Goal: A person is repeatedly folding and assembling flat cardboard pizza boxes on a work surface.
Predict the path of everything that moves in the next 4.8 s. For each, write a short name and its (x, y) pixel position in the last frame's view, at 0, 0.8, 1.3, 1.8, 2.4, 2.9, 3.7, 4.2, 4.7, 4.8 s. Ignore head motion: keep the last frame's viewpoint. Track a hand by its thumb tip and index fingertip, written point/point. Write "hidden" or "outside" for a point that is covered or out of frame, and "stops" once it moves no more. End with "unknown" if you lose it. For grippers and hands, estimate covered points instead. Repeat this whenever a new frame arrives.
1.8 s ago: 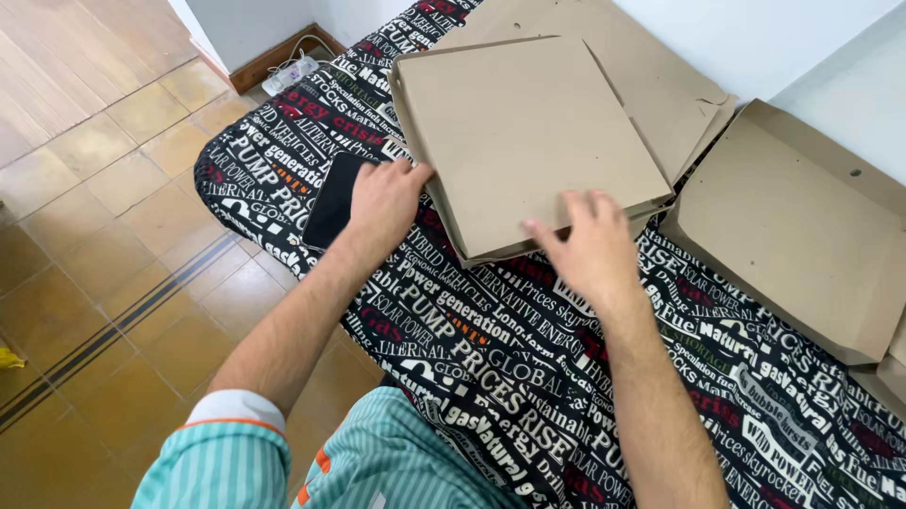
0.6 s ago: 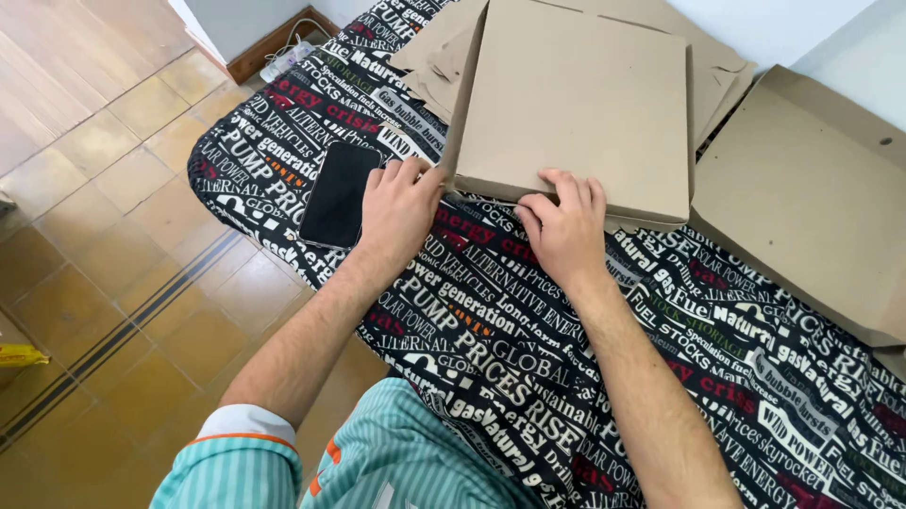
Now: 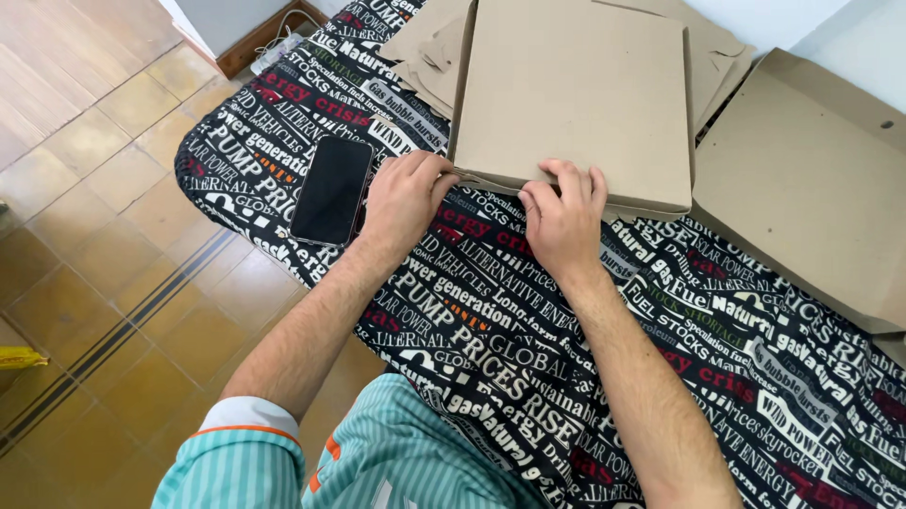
folded cardboard pizza box lid: (575, 93) (579, 103) (586, 100) (640, 25) (871, 89) outside outside outside outside outside
left hand: (458, 175)/(450, 170) (465, 175)/(449, 171) (475, 165)/(450, 139) (491, 181)/(482, 151) (505, 199)/(499, 187) (510, 209)/(507, 196) (510, 223)/(509, 220) (513, 230)/(512, 226) stops
right hand: (519, 190)/(530, 193) (514, 193)/(524, 195) (515, 201)/(526, 161) (638, 152)/(714, 117) outside outside outside outside outside outside

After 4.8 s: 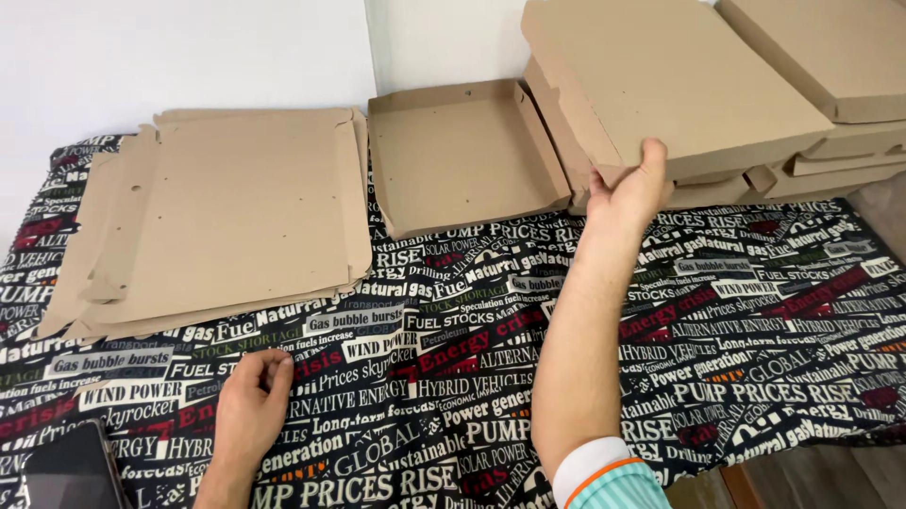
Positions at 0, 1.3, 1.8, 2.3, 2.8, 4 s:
folded cardboard pizza box lid: (672, 78) (187, 268) (202, 241) (425, 86) (572, 72) (562, 72)
folded cardboard pizza box base: hidden (269, 323) (282, 325) (234, 271) (252, 257) (376, 190)
left hand: (286, 365)/(288, 363) (120, 395)/(111, 382) (176, 380)/(130, 373) (155, 400)/(104, 381) (159, 376)/(124, 367) (323, 302)/(319, 284)
right hand: (649, 141)/(654, 153) (314, 212)/(333, 206) (344, 206)/(336, 187) (545, 130)/(532, 94) (660, 137)/(647, 97) (610, 152)/(621, 206)

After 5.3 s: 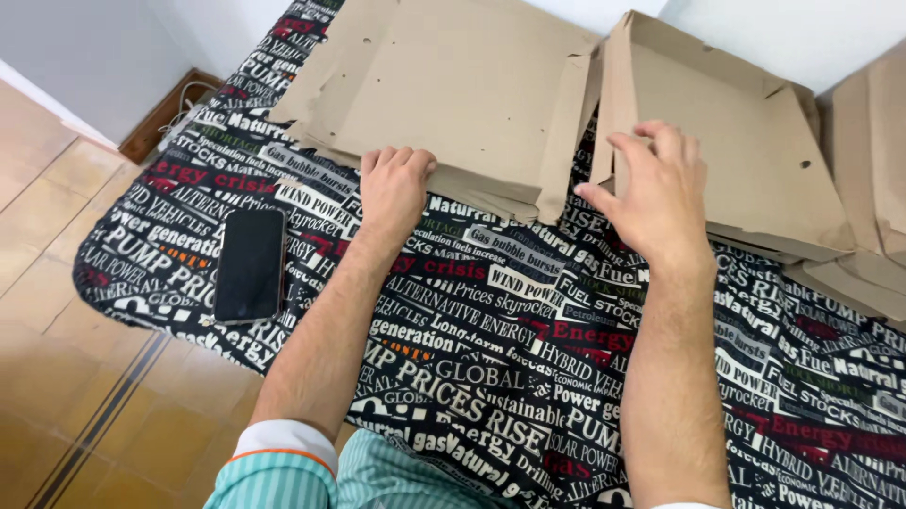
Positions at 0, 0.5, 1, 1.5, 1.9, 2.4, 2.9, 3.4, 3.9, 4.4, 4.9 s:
creased cardboard pizza box blank: (460, 88) (448, 91) (447, 91) (426, 97) (416, 102) (415, 87) (392, 98) (387, 101) (386, 106) stops
left hand: (436, 162)/(431, 165) (424, 157)/(416, 157) (398, 149)/(404, 140) (435, 190)/(439, 196) (434, 209)/(439, 201) (441, 176)/(432, 167) (469, 188)/(462, 177) stops
right hand: (576, 194)/(610, 139) (536, 226)/(532, 191) (519, 193)/(513, 182) (489, 204)/(484, 203) (490, 195)/(486, 199) (491, 190)/(491, 188) (496, 187)/(496, 156) (489, 196)/(486, 170) (491, 196)/(502, 180) (482, 201)/(488, 189) (485, 203)/(486, 192)

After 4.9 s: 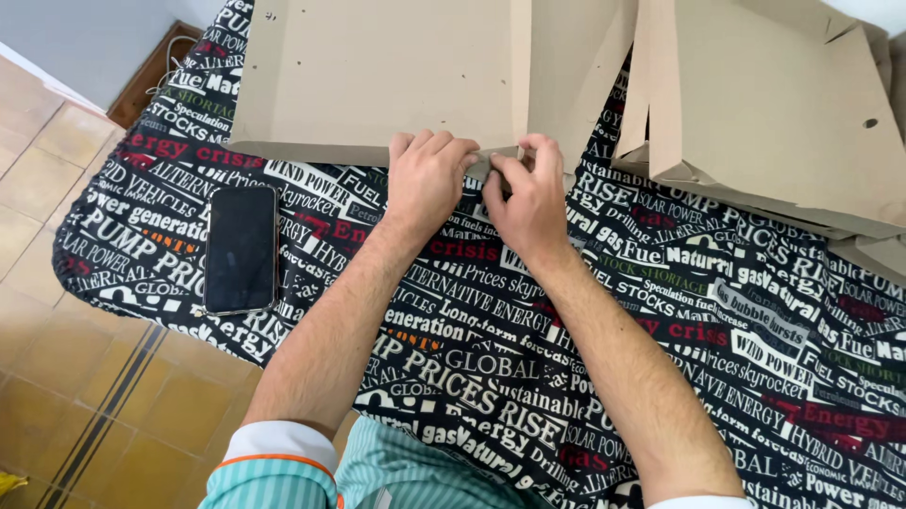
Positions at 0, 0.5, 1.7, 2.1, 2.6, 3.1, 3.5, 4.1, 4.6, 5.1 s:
creased cardboard pizza box blank: (385, 64) (380, 69) (406, 63) (449, 60) (457, 56) (467, 56) (465, 63) (436, 63) (437, 63) (412, 67)
left hand: (479, 155)/(474, 148) (477, 155)/(472, 149) (428, 154)/(426, 149) (457, 160)/(463, 157) (349, 182)/(365, 166) (396, 175)/(398, 160) (407, 180)/(400, 172) (411, 158)/(407, 156) (425, 150)/(424, 146) (441, 149)/(434, 150)
right hand: (497, 173)/(498, 160) (494, 177)/(499, 153) (542, 152)/(536, 146) (480, 178)/(474, 141) (476, 159)/(485, 159) (442, 192)/(451, 176) (427, 207)/(456, 200) (452, 186)/(456, 185) (469, 166)/(472, 158) (463, 178)/(456, 140)

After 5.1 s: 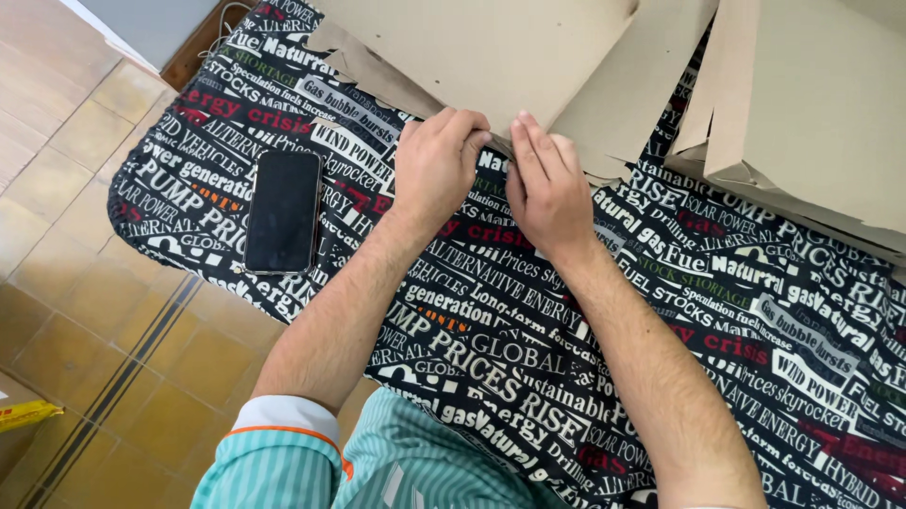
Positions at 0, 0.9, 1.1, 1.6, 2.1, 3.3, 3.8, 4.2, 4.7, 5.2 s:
creased cardboard pizza box blank: (474, 42) (416, 57) (413, 58) (483, 49) (534, 54) (487, 52) (433, 64) (425, 71) (419, 80) (415, 58)
left hand: (493, 130)/(485, 131) (498, 138)/(488, 139) (500, 140)/(492, 140) (433, 141)/(420, 135) (443, 117)/(458, 100) (491, 131)/(490, 133) (505, 138)/(507, 146) (513, 148)/(515, 150) stops
right hand: (511, 162)/(510, 122) (522, 162)/(516, 140) (524, 162)/(525, 136) (599, 133)/(610, 107) (487, 174)/(506, 153) (522, 160)/(540, 118) (528, 171)/(541, 112) (531, 175)/(544, 113) (552, 157)/(560, 107) (545, 148)/(559, 134)

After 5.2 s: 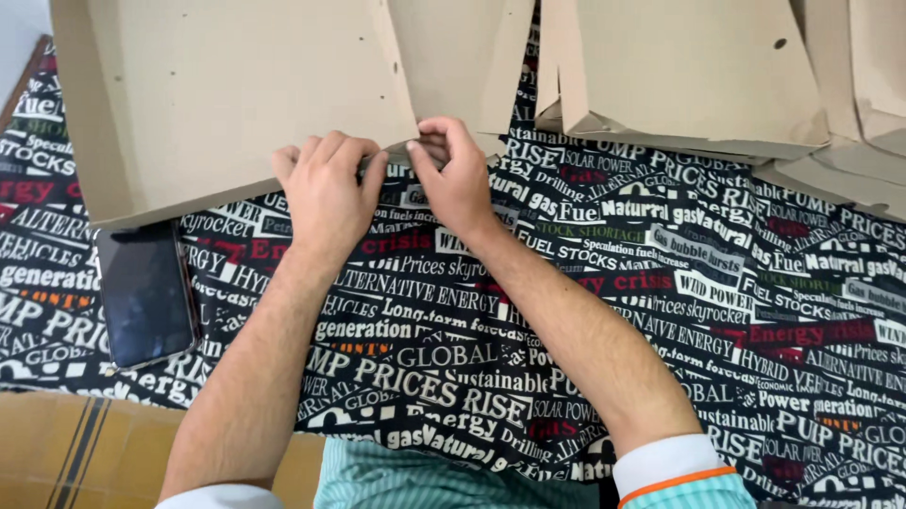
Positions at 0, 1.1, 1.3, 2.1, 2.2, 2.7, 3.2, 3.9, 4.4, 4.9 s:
creased cardboard pizza box blank: (234, 85) (229, 93) (224, 93) (204, 91) (204, 90) (184, 98) (246, 86) (230, 103) (223, 113) (296, 79)
left hand: (380, 156)/(375, 158) (378, 162)/(382, 157) (374, 153)/(376, 151) (368, 187)/(361, 173) (362, 185)/(358, 173) (357, 156)/(348, 160) (366, 162)/(350, 162) (369, 172)/(366, 171) (369, 179)/(357, 174) (315, 154)/(313, 153)
right hand: (411, 143)/(421, 126) (408, 159)/(398, 149) (405, 167)/(391, 148) (378, 196)/(374, 150) (379, 196)/(375, 151) (377, 189)/(362, 147) (385, 173)/(392, 172) (385, 175)/(390, 172) (392, 171)/(393, 168) (448, 117)/(451, 92)

